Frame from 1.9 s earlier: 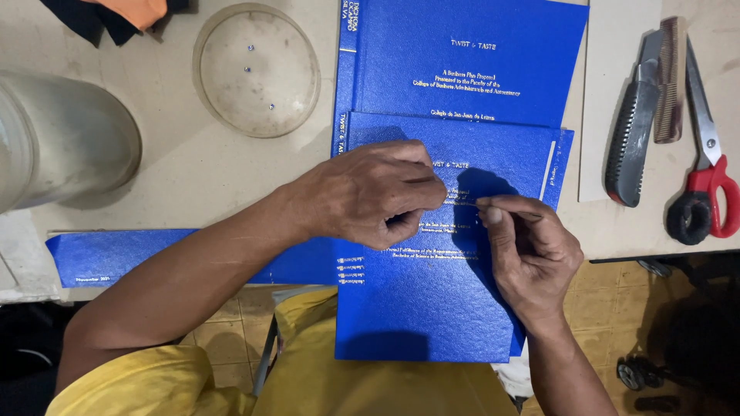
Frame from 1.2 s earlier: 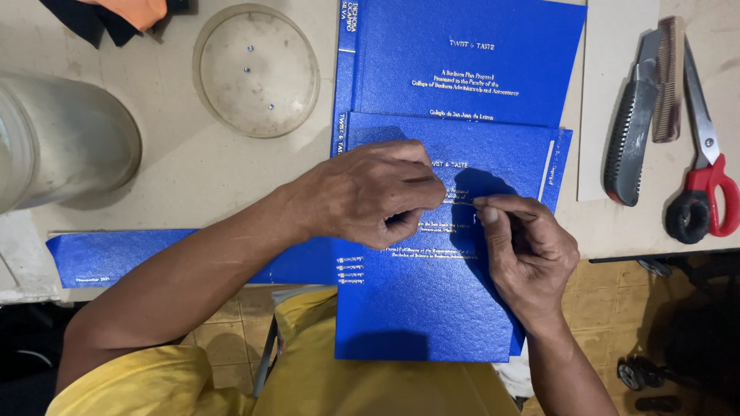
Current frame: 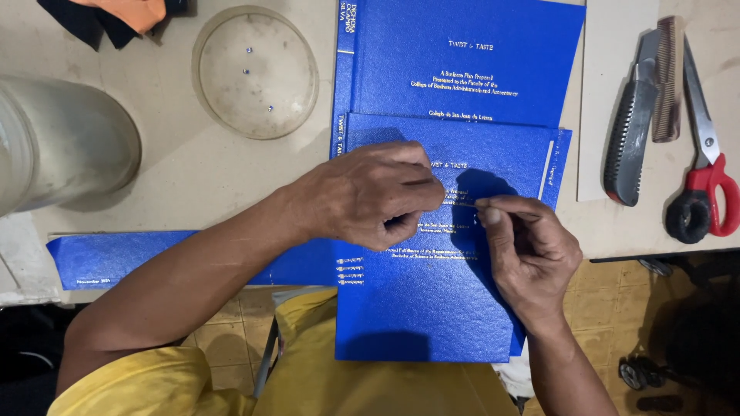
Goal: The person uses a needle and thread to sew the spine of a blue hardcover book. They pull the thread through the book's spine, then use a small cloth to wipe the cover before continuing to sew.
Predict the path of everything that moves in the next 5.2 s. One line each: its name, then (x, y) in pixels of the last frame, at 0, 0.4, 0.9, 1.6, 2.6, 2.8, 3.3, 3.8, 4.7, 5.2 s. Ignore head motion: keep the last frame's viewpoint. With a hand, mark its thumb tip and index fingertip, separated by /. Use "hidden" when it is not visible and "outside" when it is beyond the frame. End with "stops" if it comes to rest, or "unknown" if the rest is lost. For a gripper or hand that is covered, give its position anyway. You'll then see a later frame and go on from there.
thin metal needle: (471, 205) (469, 205) (469, 205) (468, 205) (470, 203) (489, 203) (496, 205) (471, 206) stops
right hand: (490, 208)/(488, 205) (488, 209)/(486, 204) (489, 210)/(486, 205) (489, 209)/(487, 204) (490, 206)/(490, 201) (518, 204)/(515, 200) (528, 205)/(528, 202) (491, 208)/(488, 206) stops

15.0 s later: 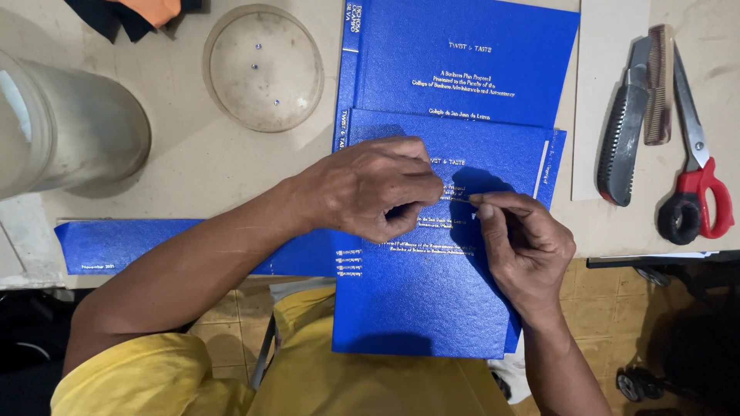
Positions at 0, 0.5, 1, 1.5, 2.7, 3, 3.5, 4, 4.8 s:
thin metal needle: (465, 200) (467, 199) (466, 199) (468, 200) (466, 200) (465, 200) (484, 200) (470, 199) (468, 201)
right hand: (484, 204)/(481, 199) (486, 203)/(483, 197) (485, 203)/(484, 197) (486, 203)/(486, 198) (487, 204)/(482, 200) (485, 204)/(482, 200) (505, 200)/(502, 198) (490, 203)/(488, 198) (486, 204)/(485, 198)

